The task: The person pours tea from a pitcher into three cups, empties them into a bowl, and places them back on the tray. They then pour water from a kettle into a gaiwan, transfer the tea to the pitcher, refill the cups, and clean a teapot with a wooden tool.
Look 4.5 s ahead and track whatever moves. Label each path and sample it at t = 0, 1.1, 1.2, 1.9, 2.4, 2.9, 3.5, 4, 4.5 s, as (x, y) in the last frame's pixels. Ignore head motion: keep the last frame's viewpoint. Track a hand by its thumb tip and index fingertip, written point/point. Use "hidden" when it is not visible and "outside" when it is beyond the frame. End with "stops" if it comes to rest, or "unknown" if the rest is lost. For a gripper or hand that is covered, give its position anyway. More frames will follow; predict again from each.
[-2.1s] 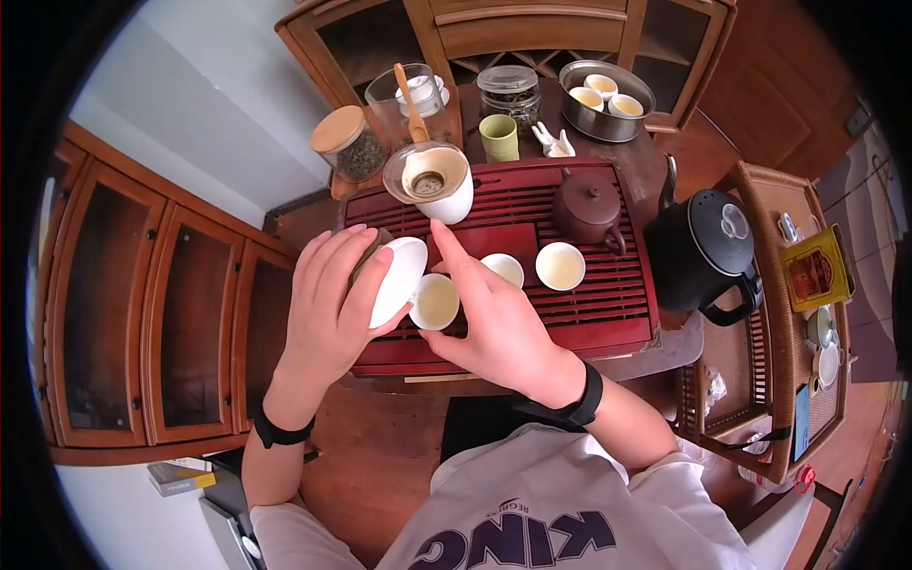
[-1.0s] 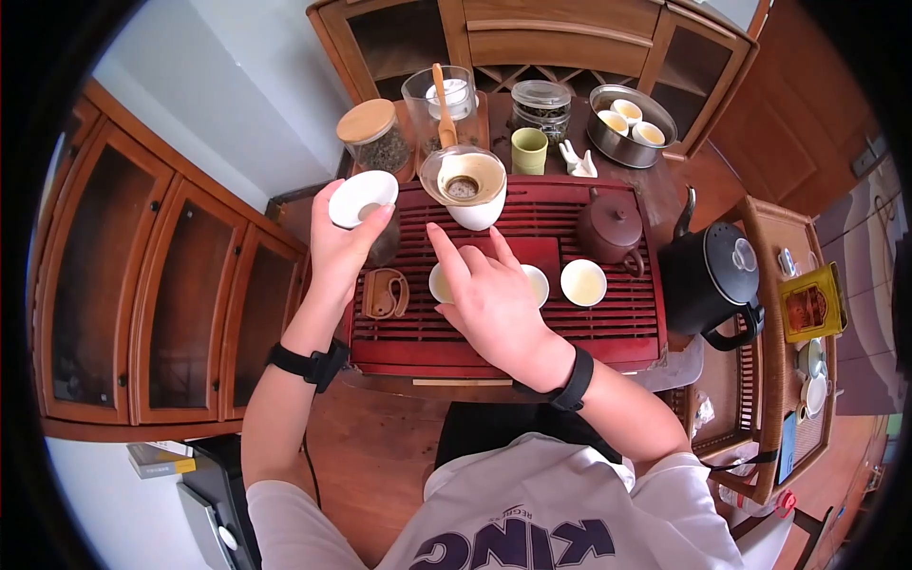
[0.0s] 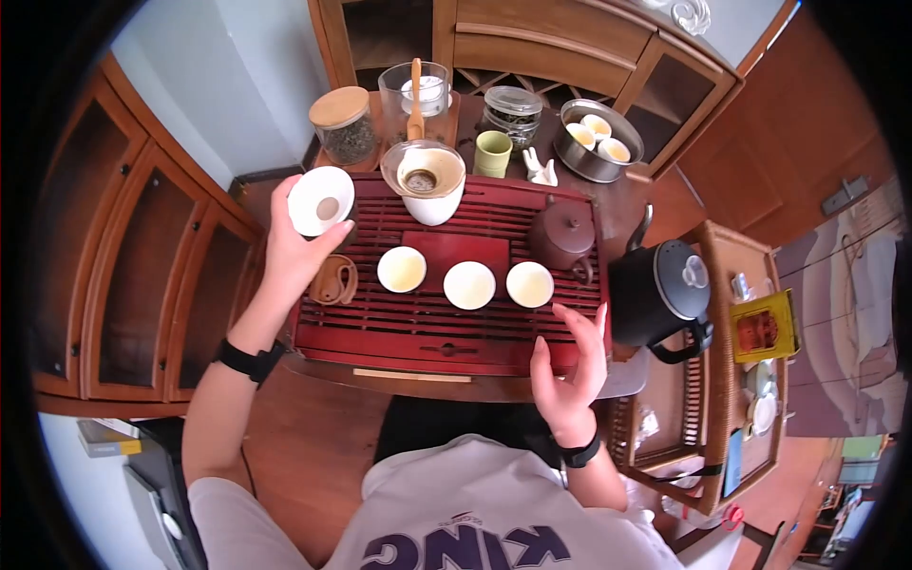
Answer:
small teacup, white inside: (402, 269) (399, 272) (398, 273) (417, 284) (418, 286) (415, 283) (417, 284) (409, 281) (406, 280)
small teacup, white inside: (530, 285) (527, 281) (526, 280) (523, 294) (523, 295) (522, 295) (529, 303) (520, 300) (523, 297)
left hand: (344, 224)/(301, 178) (413, 298)/(390, 237) (416, 298)/(393, 243) (432, 308)/(405, 257) (431, 312)/(400, 256) (432, 308)/(400, 255) (432, 308)/(395, 257) (421, 303)/(396, 260) (419, 302)/(393, 259)
right hand: (541, 343)/(563, 312) (513, 308)/(564, 253) (512, 305)/(557, 254) (506, 313)/(538, 277) (506, 314)/(537, 276) (506, 316)/(545, 264) (505, 318)/(539, 277) (504, 321)/(532, 276) (504, 318)/(545, 264)

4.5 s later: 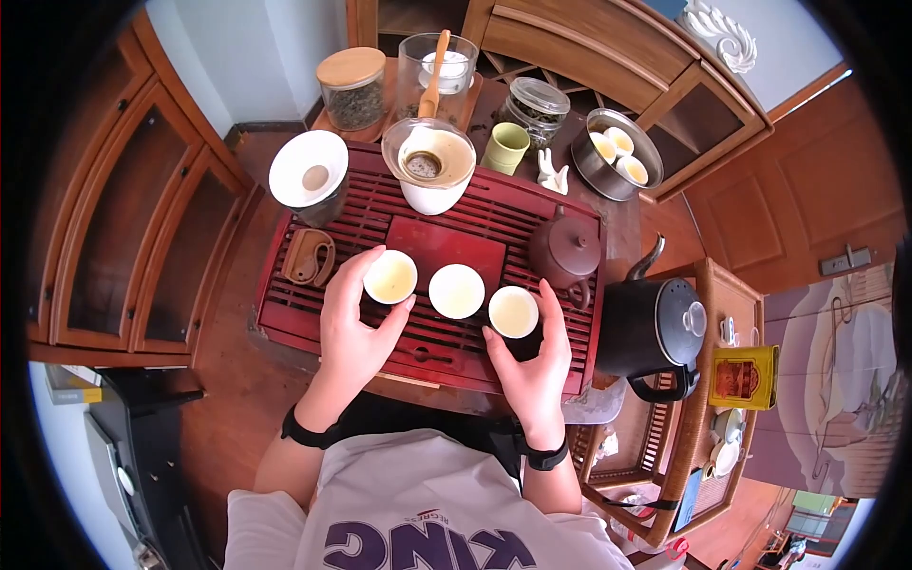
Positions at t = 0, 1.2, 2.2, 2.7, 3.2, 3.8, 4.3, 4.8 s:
small teacup, white inside: (456, 291) (456, 291) (456, 291) (456, 291) (455, 292) (530, 299) (546, 302) (551, 294)
small teacup, white inside: (513, 312) (491, 306) (498, 300) (506, 306) (500, 305) (488, 303) stops
right hand: (488, 331)/(543, 281) (477, 321)/(513, 278) (479, 321)/(525, 274) (493, 334)/(530, 277) (446, 319)/(476, 257) (505, 317)/(542, 275) (532, 324)/(557, 273) (545, 319)/(558, 263)

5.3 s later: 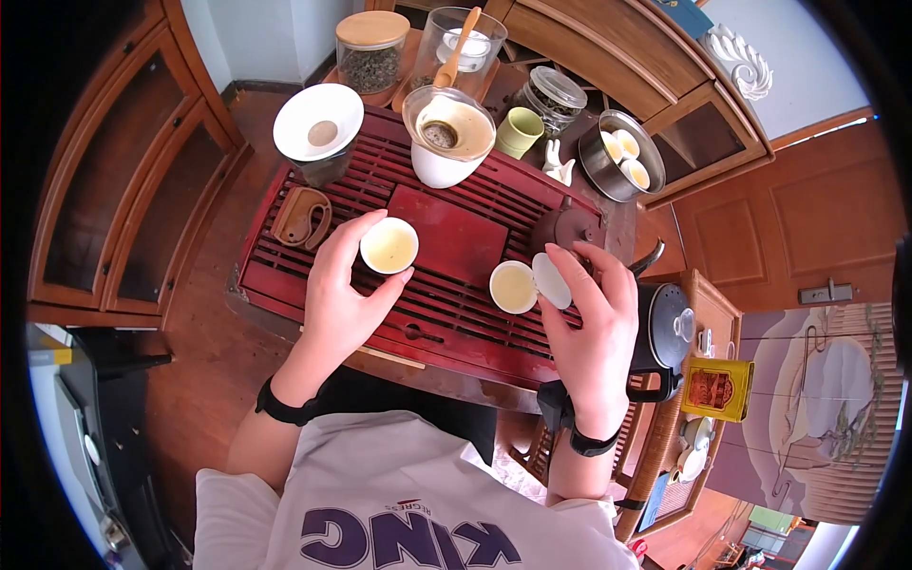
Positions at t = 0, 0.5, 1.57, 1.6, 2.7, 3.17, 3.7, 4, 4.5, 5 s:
small teacup, white inside: (553, 281) (533, 315) (441, 262) (441, 262) (447, 258) stops
small teacup, white inside: (513, 286) (513, 286) hidden hidden (512, 286) (509, 277) (493, 265) (485, 261) (481, 259) (477, 256)
right hand: (552, 306)/(553, 250) (483, 369)/(545, 265) (435, 284)/(461, 238) (434, 286)/(460, 240) (488, 306)/(530, 269) (477, 294)/(526, 259) (476, 285)/(515, 244) (474, 285)/(504, 233) (473, 287)/(496, 227) (483, 287)/(485, 223)

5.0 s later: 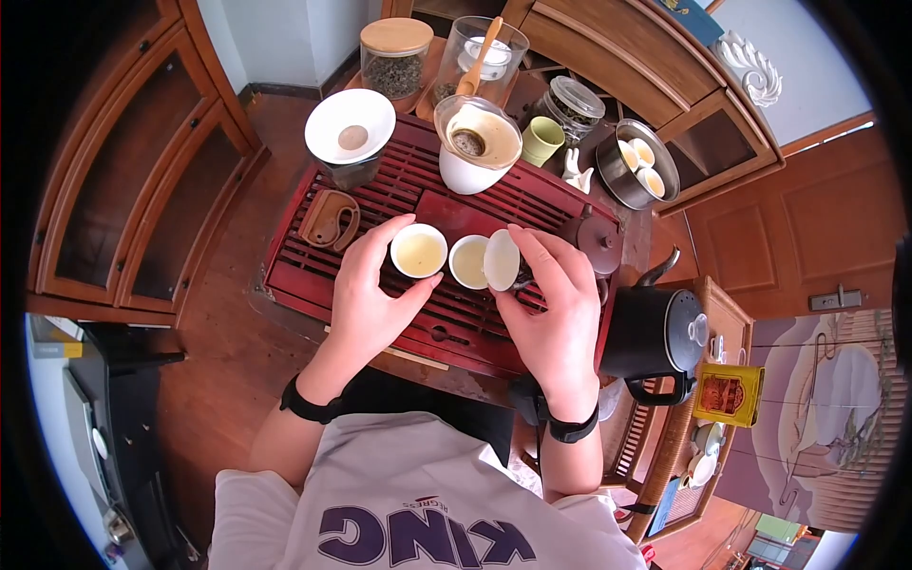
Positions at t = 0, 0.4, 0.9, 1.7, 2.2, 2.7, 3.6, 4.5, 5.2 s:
small teacup, white inside: (506, 261) (510, 257) (539, 283) (534, 298) stops
right hand: (510, 290)/(514, 229) (522, 281)/(496, 233) (514, 299)/(561, 265) (507, 314)/(556, 275) (500, 316)/(557, 267) (465, 290)/(492, 232) (467, 290)/(491, 247) (466, 286)/(495, 235) (527, 330)/(566, 291)

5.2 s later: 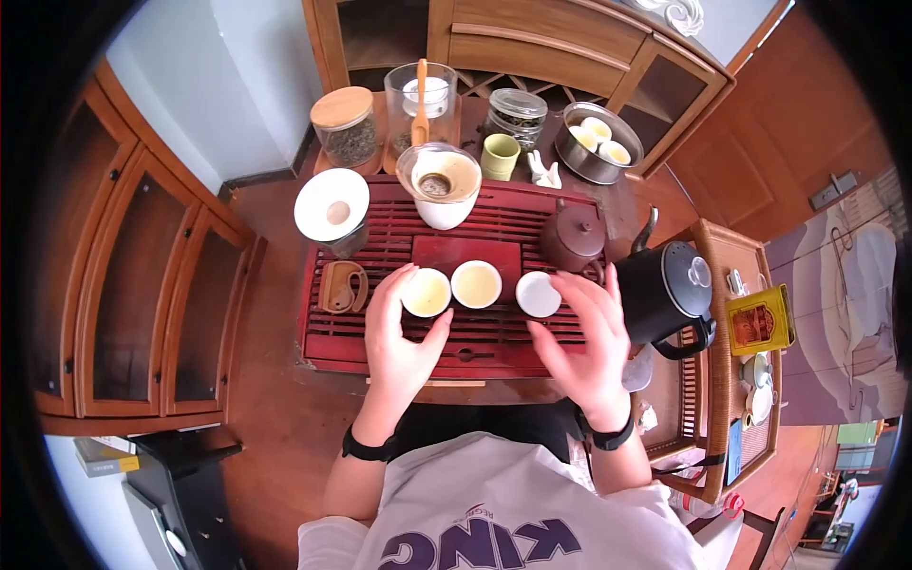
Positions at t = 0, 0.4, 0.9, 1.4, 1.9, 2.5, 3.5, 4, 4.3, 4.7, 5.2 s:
brown clay teapot lid: (580, 229) (580, 229) (587, 233) (579, 238) (582, 240) (581, 213) (588, 240) (595, 245) (594, 248) (594, 251) (590, 237)
brown clay teapot: (573, 239) (573, 239) (580, 245) (586, 252) (586, 254) (583, 252) (591, 256) (595, 258) (597, 261) (600, 264) (582, 253)
left hand: (438, 313)/(413, 269) (441, 318)/(442, 280) (576, 266)/(583, 227) (585, 244)/(574, 231) (583, 237)/(576, 229) (581, 199)/(566, 198) (580, 234)/(574, 226) (577, 235)/(577, 228) (572, 253)/(573, 244) (574, 248)/(575, 234) (436, 296)/(430, 251)
right hand: (534, 327)/(554, 283) (697, 364)/(713, 359) (582, 301)/(598, 269) (594, 287)/(598, 283) stops

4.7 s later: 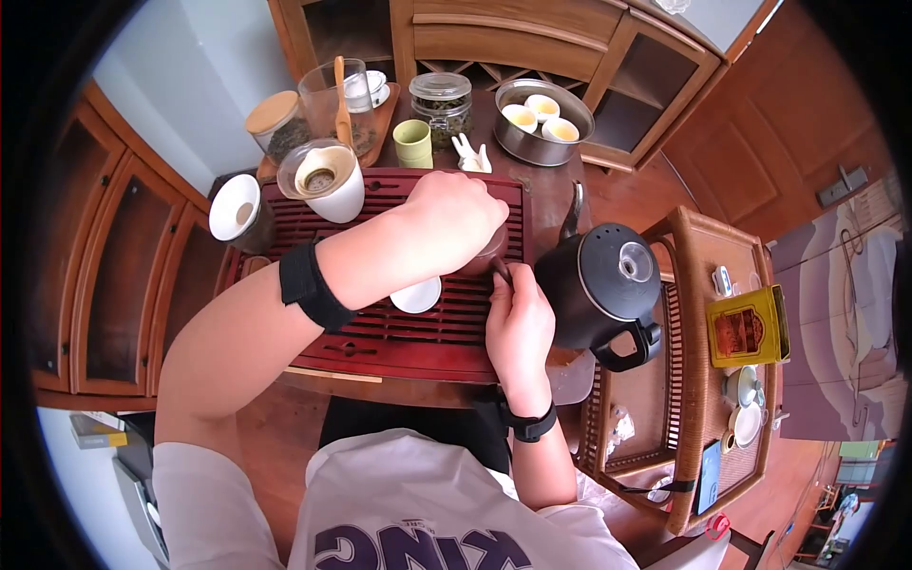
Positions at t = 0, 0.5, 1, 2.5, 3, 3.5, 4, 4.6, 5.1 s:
small teacup, white inside: (353, 280) (353, 280) (353, 280) (353, 280) (353, 280) (353, 280) (353, 279) (340, 267) (344, 157)
brown clay teapot lid: (492, 238) (457, 219) (457, 219) (457, 219) (457, 219) (457, 219) (457, 219) (457, 219) hidden
brown clay teapot: (484, 252) (465, 239) (443, 229) (443, 229) (443, 229) (443, 229) (443, 229) (443, 229) hidden
left hand: (469, 235)/(472, 220) (289, 289)/(283, 246) (324, 326)/(261, 252) (331, 305)/(288, 256) (328, 306)/(284, 258) stops
right hand: (499, 276)/(503, 274) (500, 274)/(503, 270) (486, 296)/(504, 279) (500, 313)/(523, 280) (391, 320)/(407, 243) (362, 317)/(360, 228) (354, 306)/(345, 246) (340, 289)/(328, 238) (335, 188)/(341, 139)

